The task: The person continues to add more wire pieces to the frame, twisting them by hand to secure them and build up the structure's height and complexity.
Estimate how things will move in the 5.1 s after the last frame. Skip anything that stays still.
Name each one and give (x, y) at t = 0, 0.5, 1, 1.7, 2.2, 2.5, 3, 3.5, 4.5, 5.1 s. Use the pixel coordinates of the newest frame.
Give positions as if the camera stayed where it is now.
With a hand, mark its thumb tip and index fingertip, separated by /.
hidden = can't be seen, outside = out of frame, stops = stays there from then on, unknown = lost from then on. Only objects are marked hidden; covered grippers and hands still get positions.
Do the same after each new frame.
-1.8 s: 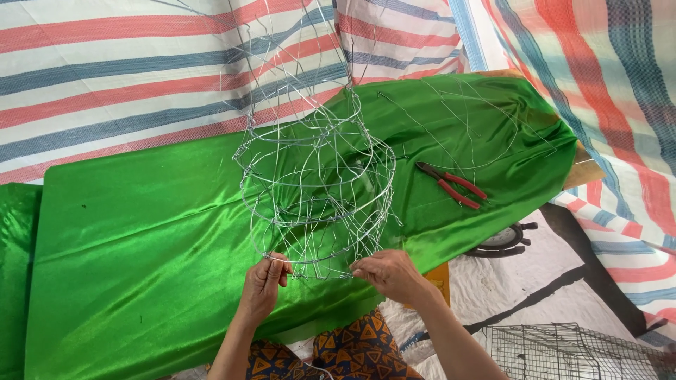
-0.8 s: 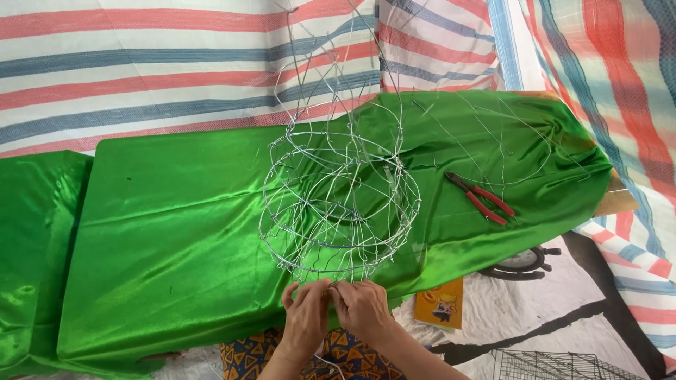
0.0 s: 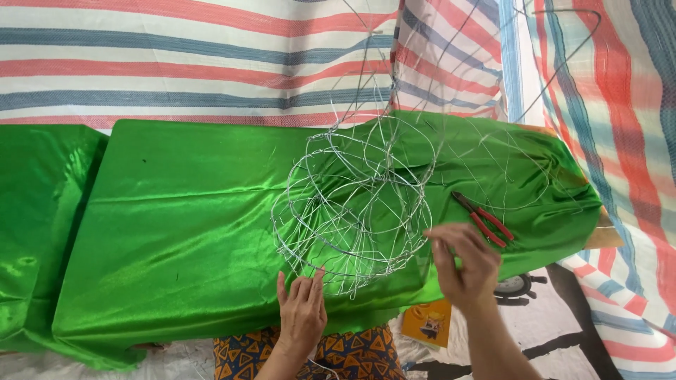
silver wire basket frame: (356, 201) (353, 201) (352, 204) (348, 205) (350, 198) (342, 197) (352, 196) (351, 195) (358, 192) (359, 192)
left hand: (320, 291)/(319, 268) (318, 291)/(320, 269) (323, 290)/(324, 270) (317, 295)/(330, 270) (317, 295)/(332, 267) (323, 289)/(332, 266) (325, 286)/(331, 267) (323, 292)/(330, 276) (347, 285)/(349, 267) (349, 278)/(348, 267)
right hand: (439, 241)/(429, 238) (419, 193)/(421, 201) (414, 154)/(406, 156) (410, 132)/(391, 135) (518, 35)/(533, 35) (519, 64)/(530, 66) (354, 314)/(349, 299) (346, 275)/(352, 243) (353, 276)/(365, 238) (359, 274)/(351, 264)

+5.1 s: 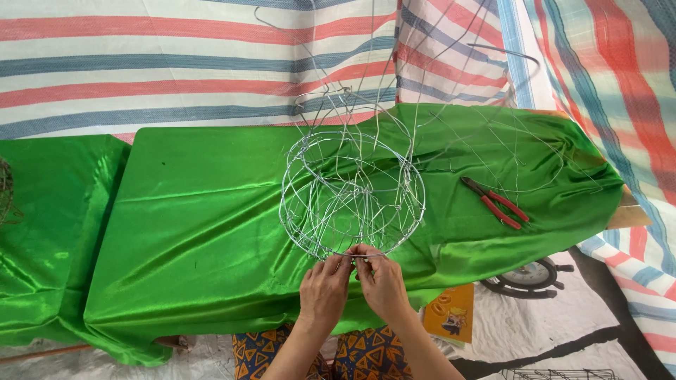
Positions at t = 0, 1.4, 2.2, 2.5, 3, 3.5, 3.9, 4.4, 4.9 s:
silver wire basket frame: (353, 184) (354, 199) (353, 193) (352, 196) (352, 199) (350, 197) (353, 199) (344, 197) (335, 184)
left hand: (349, 267)/(347, 256) (360, 283)/(358, 295) (352, 279)/(349, 285) (353, 280)/(353, 273) (355, 289)/(363, 267) (345, 305)/(342, 286) (343, 303)/(340, 292) (352, 286)/(341, 289) (353, 267)/(349, 273)
right hand: (356, 260)/(348, 252) (360, 265)/(357, 264) (351, 262)/(357, 254) (355, 260)/(362, 258) (369, 263)/(367, 256) (366, 263)/(366, 249) (361, 261)/(368, 235) (353, 265)/(363, 231) (358, 290)/(361, 280)

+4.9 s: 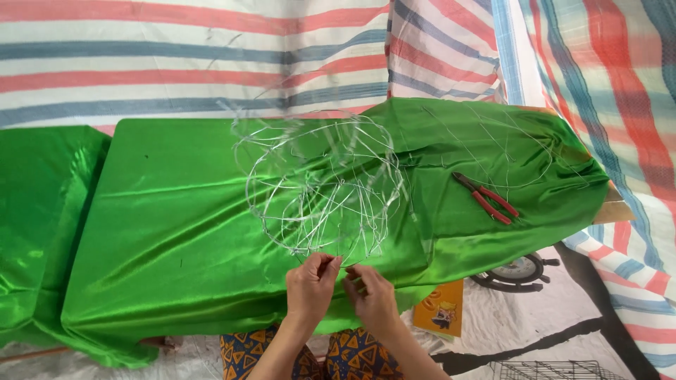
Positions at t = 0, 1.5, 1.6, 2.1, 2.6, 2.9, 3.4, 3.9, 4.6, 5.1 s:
silver wire basket frame: (322, 177) (302, 172) (300, 172) (308, 177) (314, 177) (319, 175) (328, 177) (336, 177) (346, 176) (343, 180)
left hand: (339, 260)/(335, 266) (336, 261)/(327, 261) (334, 260)/(320, 268) (339, 247)/(335, 229) (355, 245)/(338, 213) (352, 231)/(356, 231) (359, 225)/(361, 237) (367, 227)/(362, 236) (371, 241)/(368, 251) (372, 246)/(372, 251)
right hand: (345, 283)/(347, 273) (350, 261)/(345, 263) (350, 261)/(344, 264) (354, 266)/(348, 266) (352, 269)/(342, 269) (352, 268)/(345, 268) (356, 268)/(351, 264) (424, 199)/(417, 184) (396, 128)/(389, 112) (380, 133)/(378, 121)

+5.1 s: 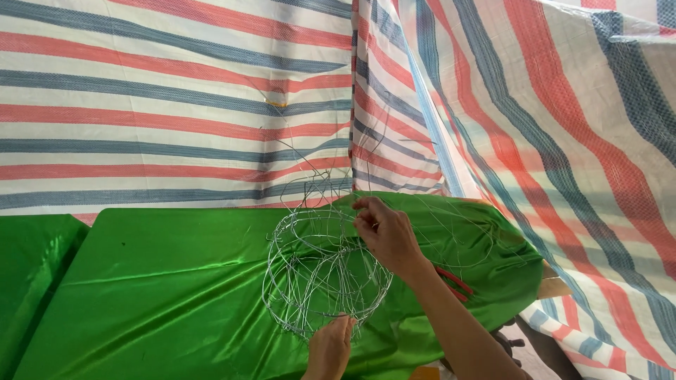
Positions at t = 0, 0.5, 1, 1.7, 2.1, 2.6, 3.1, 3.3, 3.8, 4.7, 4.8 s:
left hand: (352, 323)/(352, 329) (352, 321)/(352, 336) (353, 323)/(354, 339) (352, 320)/(348, 346) (353, 320)/(349, 344) (357, 325)/(352, 347) (354, 321)/(351, 339) (356, 321)/(350, 345) (354, 321)/(350, 341) (354, 323)/(348, 338) (354, 323)/(347, 332)
right hand: (357, 219)/(355, 210) (346, 224)/(344, 216) (352, 237)/(344, 236) (379, 292)/(376, 282) (376, 322)/(378, 295) (367, 310)/(382, 315) (377, 315)/(377, 303) (370, 315)/(375, 308) (375, 308)/(379, 294) (369, 302)/(373, 298) (373, 302)/(374, 291)

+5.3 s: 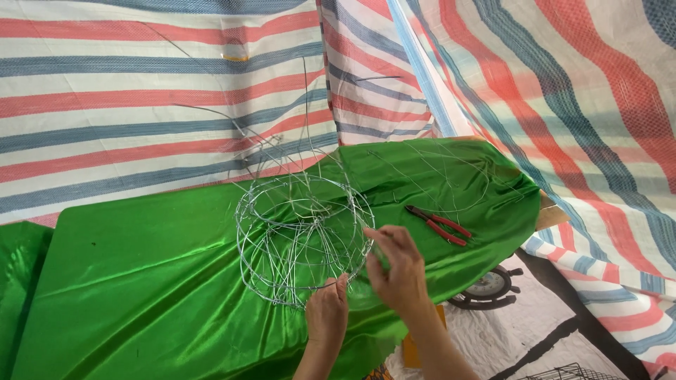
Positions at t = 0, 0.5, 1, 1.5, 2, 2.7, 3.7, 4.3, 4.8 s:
silver wire basket frame: (304, 226) (302, 225) (308, 226) (307, 227) (305, 224) (306, 220) (286, 226) (282, 228) (288, 228)
left hand: (344, 279)/(344, 299) (345, 277)/(342, 292) (345, 278)/(342, 295) (345, 275)/(340, 282) (341, 275)/(340, 279) (334, 278)/(332, 299) (323, 278)/(322, 299) (324, 279)/(324, 293) (326, 278)/(323, 286)
right hand: (372, 251)/(367, 230) (334, 220)/(338, 220) (350, 225)/(366, 241) (346, 232)/(357, 240) (357, 241)/(355, 241) (370, 265)/(369, 261) (353, 255)/(345, 249) (341, 260)/(334, 253) (330, 272)/(343, 266)

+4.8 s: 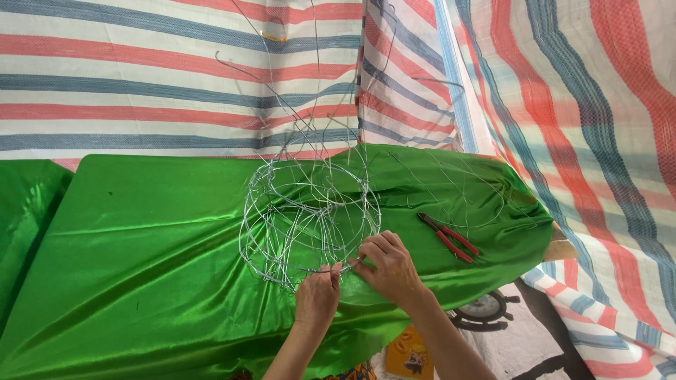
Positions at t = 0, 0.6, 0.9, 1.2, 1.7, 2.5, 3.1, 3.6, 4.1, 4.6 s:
silver wire basket frame: (312, 211) (307, 210) (307, 208) (308, 209) (313, 212) (321, 211) (324, 218) (336, 223) (338, 223) (322, 222)
left hand: (339, 267)/(333, 275) (337, 263)/(333, 281) (336, 262)/(333, 284) (337, 263)/(332, 272) (339, 265)/(333, 274) (341, 277)/(337, 293) (292, 173)/(303, 173) (343, 189)/(338, 210) (328, 207)/(322, 215) (311, 202)/(310, 211)
right hand: (348, 261)/(362, 257) (369, 258)/(369, 252) (357, 259)/(350, 241) (351, 270)/(347, 251) (348, 268)/(357, 233) (356, 229)/(358, 242) (351, 236)/(353, 247) (343, 239)/(342, 248) (367, 256)/(376, 243) (352, 263)/(351, 258)

